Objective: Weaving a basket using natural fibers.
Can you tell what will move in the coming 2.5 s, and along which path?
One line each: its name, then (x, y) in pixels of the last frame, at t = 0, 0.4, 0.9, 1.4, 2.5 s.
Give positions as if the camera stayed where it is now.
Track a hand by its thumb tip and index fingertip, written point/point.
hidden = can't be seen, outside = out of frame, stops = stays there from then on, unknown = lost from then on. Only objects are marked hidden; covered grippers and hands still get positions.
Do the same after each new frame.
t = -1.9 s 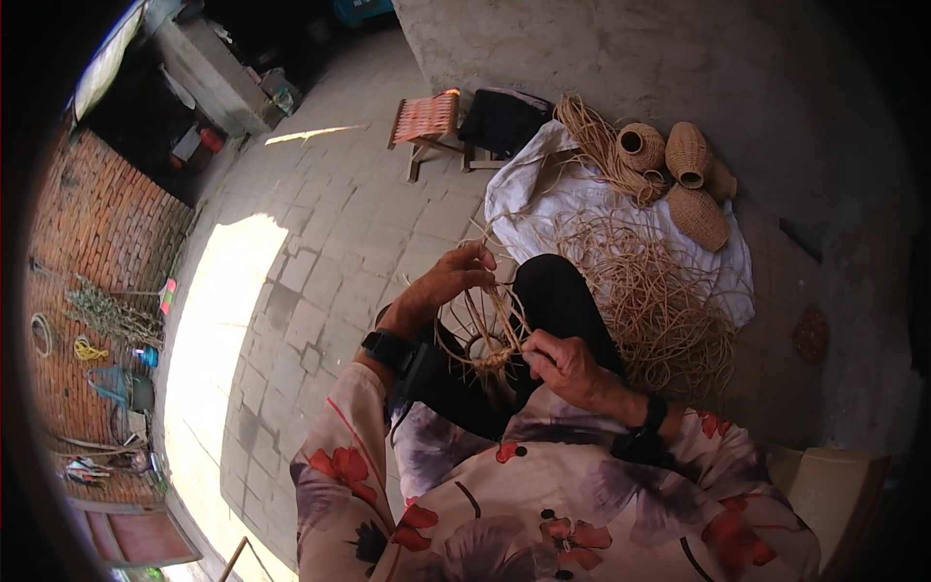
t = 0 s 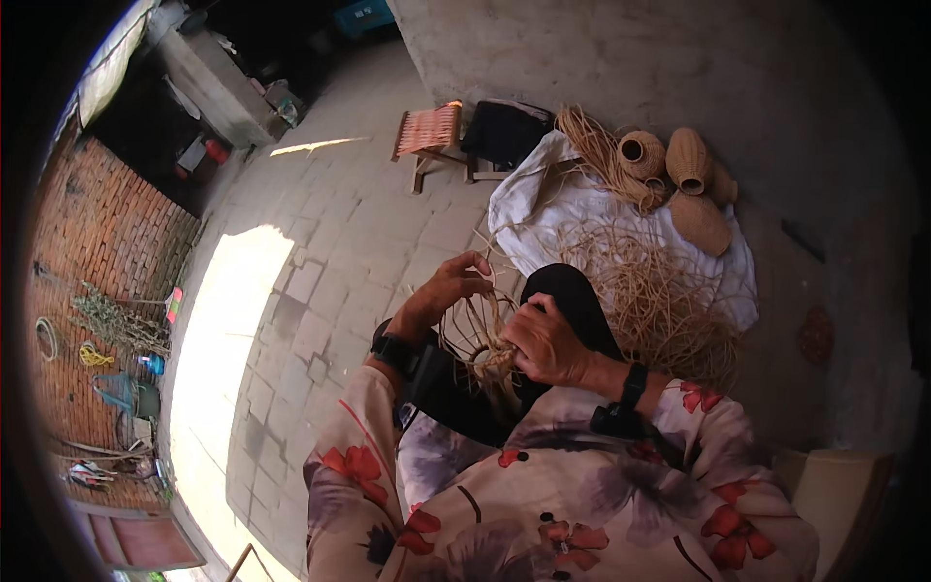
unfinished wicker basket frame: (480, 329) (478, 326) (389, 271) (323, 292) (454, 304)
long fiber weaving strand: (505, 343) (513, 339) (507, 265) (461, 282) hidden
left hand: (487, 288)/(486, 283) (482, 286)/(481, 276) (332, 255)/(320, 248) (284, 268)/(273, 263) (411, 259)/(399, 247)
right hand: (517, 351)/(507, 337) (522, 342)/(531, 341) (585, 283)/(597, 282) (735, 261)/(741, 262) (523, 307)/(513, 284)

